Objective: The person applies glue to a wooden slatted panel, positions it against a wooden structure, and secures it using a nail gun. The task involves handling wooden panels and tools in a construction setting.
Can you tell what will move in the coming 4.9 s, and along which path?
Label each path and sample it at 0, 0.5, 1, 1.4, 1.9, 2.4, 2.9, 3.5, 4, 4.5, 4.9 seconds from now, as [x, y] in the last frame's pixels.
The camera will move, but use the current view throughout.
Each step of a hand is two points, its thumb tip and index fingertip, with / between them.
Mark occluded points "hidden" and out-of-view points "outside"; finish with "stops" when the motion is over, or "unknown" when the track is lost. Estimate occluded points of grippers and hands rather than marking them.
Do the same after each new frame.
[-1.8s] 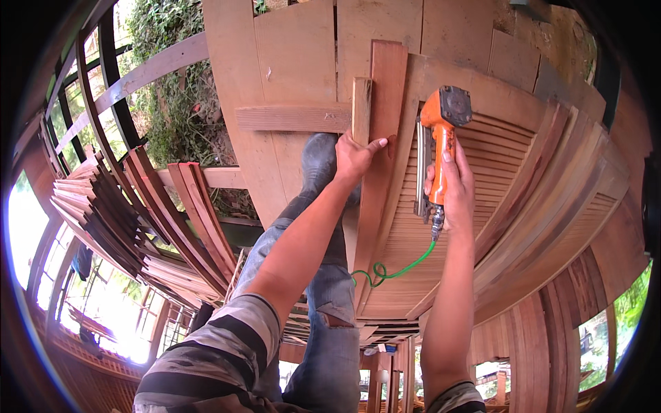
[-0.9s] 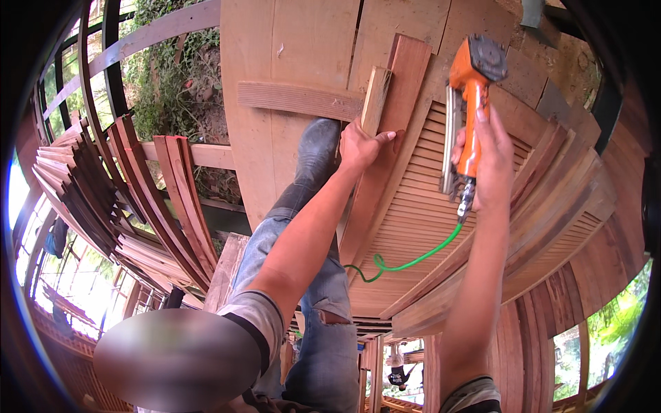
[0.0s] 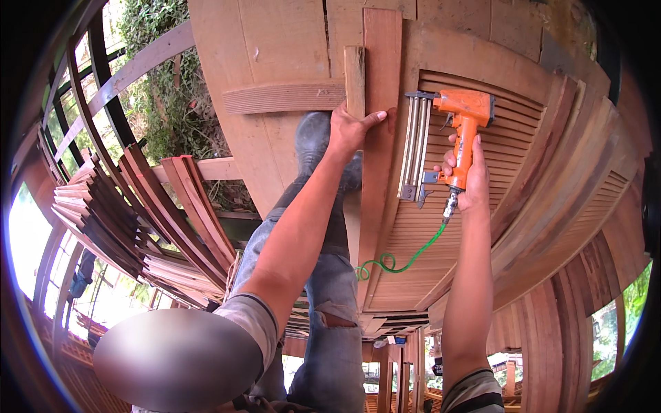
orange pneumatic nail gun: [458, 131] [451, 130] [453, 129] [450, 129] [453, 126] [455, 124] [471, 117] [453, 116] [457, 115] [456, 128] [428, 123]
right hand: [480, 136]/[452, 140] [471, 137]/[443, 142] [474, 139]/[445, 143] [472, 139]/[443, 144] [474, 134]/[447, 141] [478, 134]/[449, 140] [489, 127]/[460, 128] [475, 126]/[446, 132] [480, 125]/[451, 130] [430, 134]/[435, 120] [404, 133]/[405, 113]

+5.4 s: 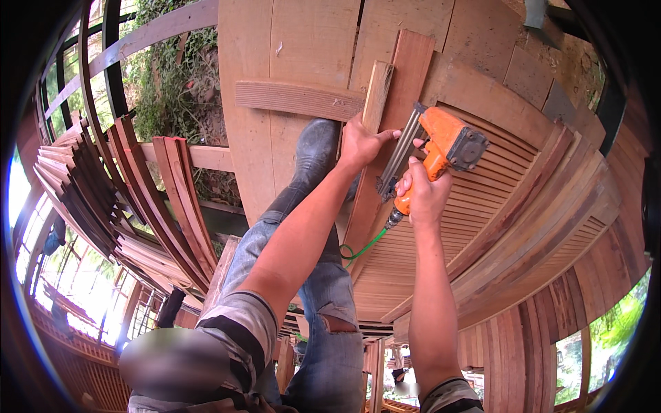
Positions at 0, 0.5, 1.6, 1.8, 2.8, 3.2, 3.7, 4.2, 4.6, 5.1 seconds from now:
orange pneumatic nail gun: [436, 154] [445, 175] [379, 324] [373, 322] [379, 289] [372, 293] [370, 277] stops
small wooden guide block: [377, 98] [377, 98] [343, 216] [341, 224] [338, 234] stops
left hand: [397, 133]/[377, 119] [399, 132]/[381, 115] [354, 239]/[349, 226] [354, 245]/[349, 232] [351, 252]/[346, 243] stops
right hand: [412, 159]/[415, 143] [418, 176]/[419, 179] [366, 325]/[371, 322] [362, 325]/[367, 320] [371, 299]/[382, 287] [361, 299]/[366, 291] [358, 280]/[361, 271] stops

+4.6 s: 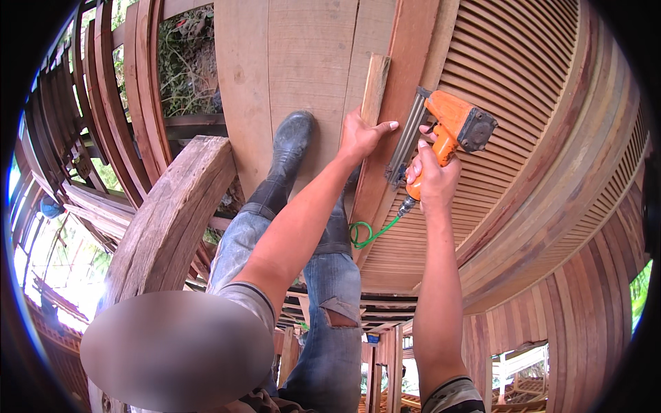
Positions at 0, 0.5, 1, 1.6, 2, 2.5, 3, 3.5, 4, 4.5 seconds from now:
orange pneumatic nail gun: [445, 135] [444, 136] [442, 141] [438, 148] [414, 258] [344, 319] [337, 313] [347, 302] [352, 295] [355, 295]
small wooden guide block: [374, 92] [375, 92] [376, 94] [374, 92] [331, 97] [250, 147] [330, 199] [343, 206] stops
left hand: [396, 124]/[382, 112] [396, 123]/[383, 111] [396, 124]/[383, 112] [396, 123]/[382, 110] [348, 118]/[332, 120] [266, 163]/[251, 160] [339, 210]/[333, 202] [358, 222]/[352, 207] [362, 226]/[355, 213] [362, 226]/[354, 213]
right hand: [422, 142]/[420, 131] [419, 143]/[419, 130] [416, 150]/[419, 135] [413, 157]/[414, 157] [397, 263]/[402, 261] [333, 321]/[333, 322] [327, 313]/[329, 315] [337, 302]/[334, 307] [341, 298]/[341, 301] [344, 298]/[342, 302]

